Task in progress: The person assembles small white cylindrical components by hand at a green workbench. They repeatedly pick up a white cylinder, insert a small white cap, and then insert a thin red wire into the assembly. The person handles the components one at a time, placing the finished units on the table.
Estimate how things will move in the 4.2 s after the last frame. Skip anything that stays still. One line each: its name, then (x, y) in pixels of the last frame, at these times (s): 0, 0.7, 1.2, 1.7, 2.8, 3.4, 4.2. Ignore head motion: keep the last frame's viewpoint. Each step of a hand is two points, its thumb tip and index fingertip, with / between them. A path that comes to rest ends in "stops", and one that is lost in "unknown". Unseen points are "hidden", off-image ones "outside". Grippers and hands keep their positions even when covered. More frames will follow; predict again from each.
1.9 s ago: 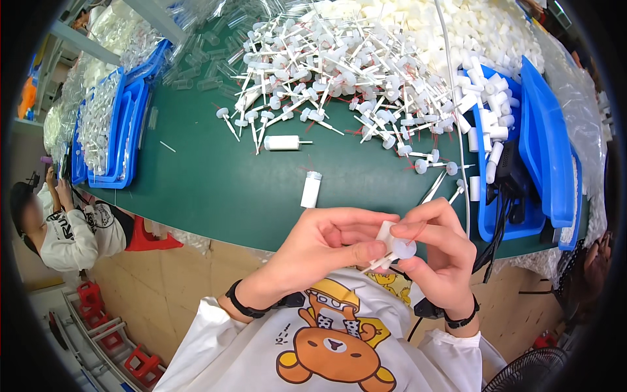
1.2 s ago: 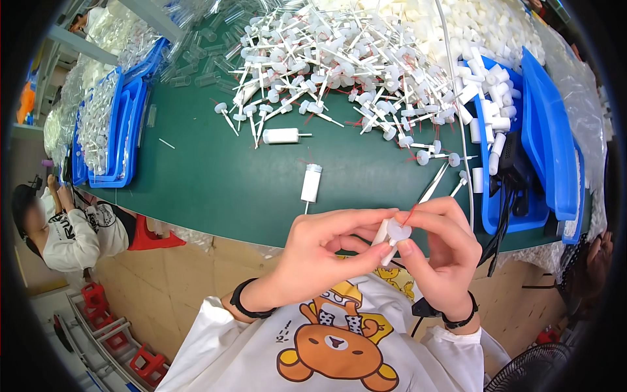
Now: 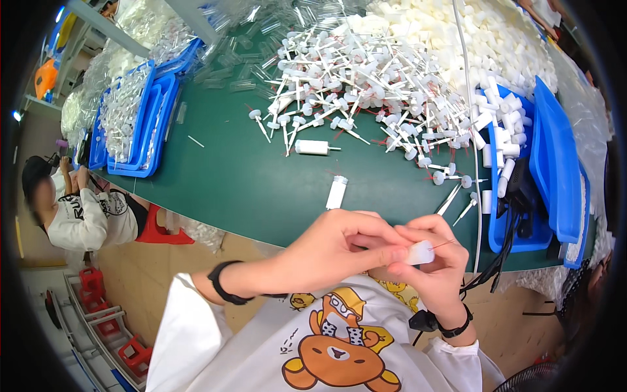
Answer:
white cylinder: (411, 255) (429, 252) (411, 265) (409, 248) (402, 277) (395, 275) (386, 272)
cap with stem and red wire: (425, 252) (453, 252) (439, 271) (435, 246) (425, 271) (412, 279) (396, 259)
clear plastic tube: hidden hidden (374, 261) (385, 251) (391, 278) (388, 277) (383, 276)
left hand: (390, 253)/(401, 245) (240, 89)/(234, 77) (380, 281)/(393, 244) (390, 274)/(381, 251) (401, 294)/(402, 269) (403, 288)/(412, 287) (388, 258)/(405, 278)
right hand: (388, 265)/(397, 234) (413, 267)/(430, 242) (393, 275)/(413, 257) (397, 260)/(409, 238) (428, 275)/(397, 266) (421, 289)/(347, 270) (402, 264)/(353, 242)

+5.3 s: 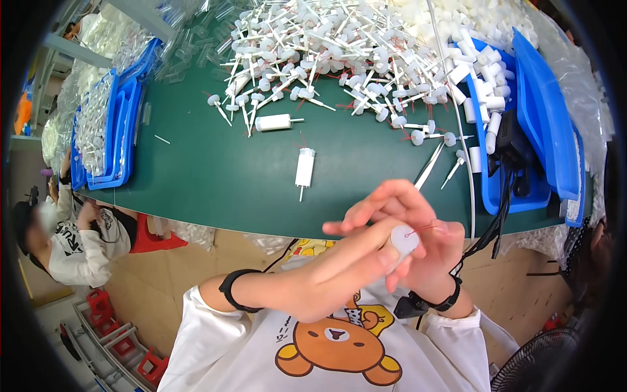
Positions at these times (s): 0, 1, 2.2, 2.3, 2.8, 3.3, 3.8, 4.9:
white cylinder: (394, 253) (377, 258) (293, 314) hidden hidden hidden hidden hidden
cap with stem and red wire: (404, 238) (390, 250) (300, 316) hidden hidden hidden hidden hidden
clear plastic tube: (392, 257) (374, 260) (290, 314) hidden hidden hidden hidden hidden
cap with stem and red wire: (417, 137) (417, 137) (417, 137) (417, 137) (417, 137) (417, 137) (424, 131) (423, 245)
left hand: (394, 247)/(413, 258) (398, 262)/(394, 259) (289, 314)/(307, 314) (268, 289)/(278, 288) (281, 227)/(277, 220) (287, 245)/(284, 237) (313, 258)/(315, 246) (384, 211)/(408, 181)
right hand: (447, 225)/(368, 204) (390, 239)/(323, 223) (418, 262)/(369, 224) (447, 270)/(399, 241) (417, 286)/(391, 268) (385, 271)/(380, 250) (436, 143)/(429, 124) (427, 255)/(411, 236)

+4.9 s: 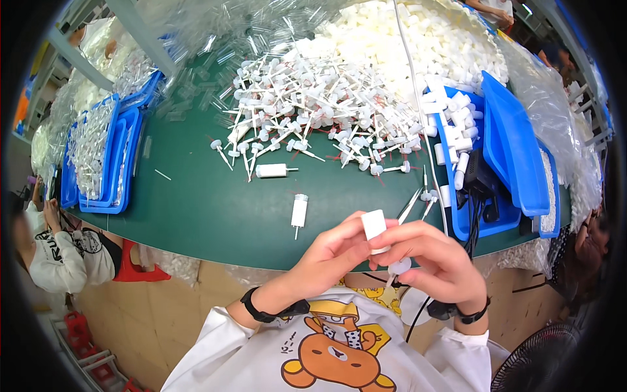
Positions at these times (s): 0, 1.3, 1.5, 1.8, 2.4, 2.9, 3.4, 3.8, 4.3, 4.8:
white cylinder: (375, 230) (377, 251) (375, 252) (375, 253) (375, 266) (377, 272) (374, 266) (373, 257) (428, 235) (411, 259)
cap with stem and red wire: (400, 266) (398, 244) (398, 245) (400, 248) (394, 272) (389, 263) (385, 251) (382, 251) (439, 223) (425, 246)
left hand: (367, 244)/(385, 219) (374, 269)/(386, 241) (372, 270)/(384, 242) (371, 272)/(379, 249) (370, 278)/(376, 263) (370, 283)/(379, 267) (365, 279)/(376, 256) (368, 272)/(377, 252) (280, 235)/(282, 212) (200, 124)/(205, 105)
right hand: (403, 273)/(389, 260) (392, 259)/(387, 236) (399, 262)/(389, 234) (395, 264)/(387, 233) (377, 289)/(381, 259) (381, 278)/(381, 252) (386, 265)/(382, 241) (372, 279)/(378, 239) (426, 239)/(419, 220) (411, 269)/(401, 237)

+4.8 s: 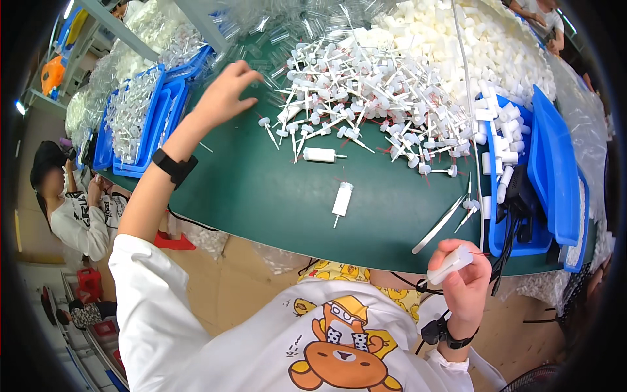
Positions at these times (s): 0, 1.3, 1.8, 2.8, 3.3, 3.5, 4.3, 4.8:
white cylinder: (447, 267) (414, 291) (403, 293) (402, 286) (396, 283) (392, 289) (383, 296) (381, 273)
cap with stem and red wire: (463, 255) (442, 298) (430, 299) (426, 276) (420, 275) (419, 281) (407, 290) (392, 269)
left hand: (250, 99)/(258, 81) (363, 301)/(365, 274) (377, 301)/(370, 274) (388, 315)/(376, 300) (388, 297)/(380, 280) (385, 306)/(378, 289) (390, 314)/(391, 306) (383, 280)/(385, 295)
right hand: (445, 276)/(442, 242) (391, 304)/(417, 280) (388, 299)/(401, 282) (389, 306)/(395, 277) (389, 299)/(391, 271) (395, 298)/(401, 269) (394, 301)/(387, 282) (407, 266)/(361, 250)

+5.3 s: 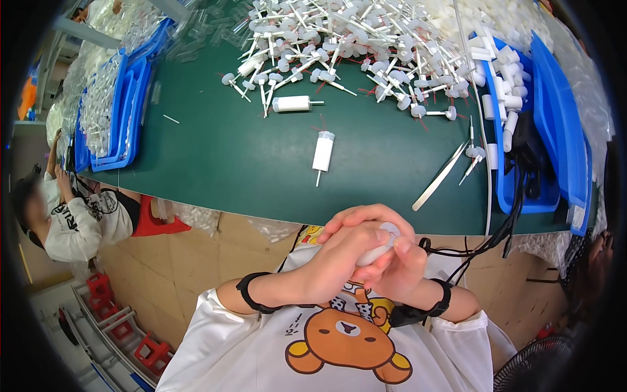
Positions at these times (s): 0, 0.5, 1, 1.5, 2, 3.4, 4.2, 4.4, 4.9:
white cylinder: (374, 251) (393, 247) (390, 235) (381, 240) (426, 267) hidden (392, 286) (393, 292) (393, 298)
cap with stem and red wire: (389, 231) (412, 234) (398, 228) (394, 229) hidden hidden hidden hidden hidden
clear plastic tube: (371, 254) (390, 249) (384, 246) (378, 243) (426, 267) hidden (392, 286) (393, 292) (393, 298)
left hand: (368, 232)/(375, 263) (403, 246)/(417, 247) (381, 231)/(394, 247) (385, 210)/(403, 242) (306, 269)/(313, 270) (257, 269)/(256, 256) (295, 239)/(293, 243) (282, 232)/(289, 236) (258, 346)/(256, 347)
right hand: (402, 241)/(342, 218) (434, 233)/(372, 191) (406, 237)/(346, 215) (406, 227)/(352, 206) (430, 280)/(413, 251) (371, 303)/(359, 291) (379, 292)/(370, 283) (379, 296)/(370, 287) (380, 303)/(373, 293)

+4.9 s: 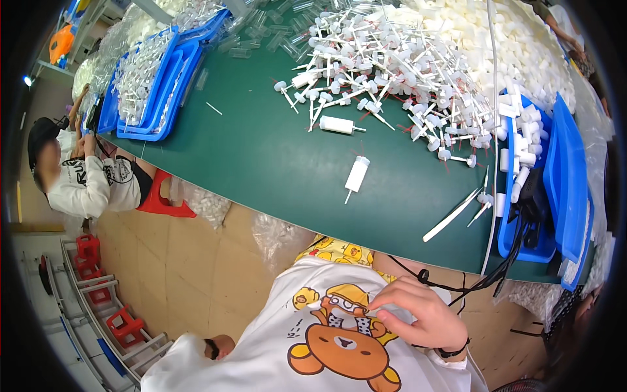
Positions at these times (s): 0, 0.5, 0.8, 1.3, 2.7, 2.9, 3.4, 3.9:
assembled white cylinder unit: (357, 174) (357, 174) (357, 174) (357, 174) (242, 253) hidden hidden hidden
assembled white cylinder unit: (337, 125) (337, 125) (337, 125) (337, 125) (340, 124) (332, 131) (304, 267) (275, 237)
left hand: (238, 344)/(235, 344) (278, 243)/(277, 237) (298, 260)/(296, 251) (290, 259)/(292, 253) (246, 255)/(241, 251) (275, 244)/(265, 240) (283, 278)/(306, 251) (274, 234)/(273, 231)
right hand: (382, 317)/(378, 307) (372, 307)/(369, 297) (365, 290)/(366, 279) (387, 311)/(387, 292) (360, 137)/(365, 128) (354, 144)/(362, 135) (321, 290)/(327, 277) (352, 285)/(364, 272)

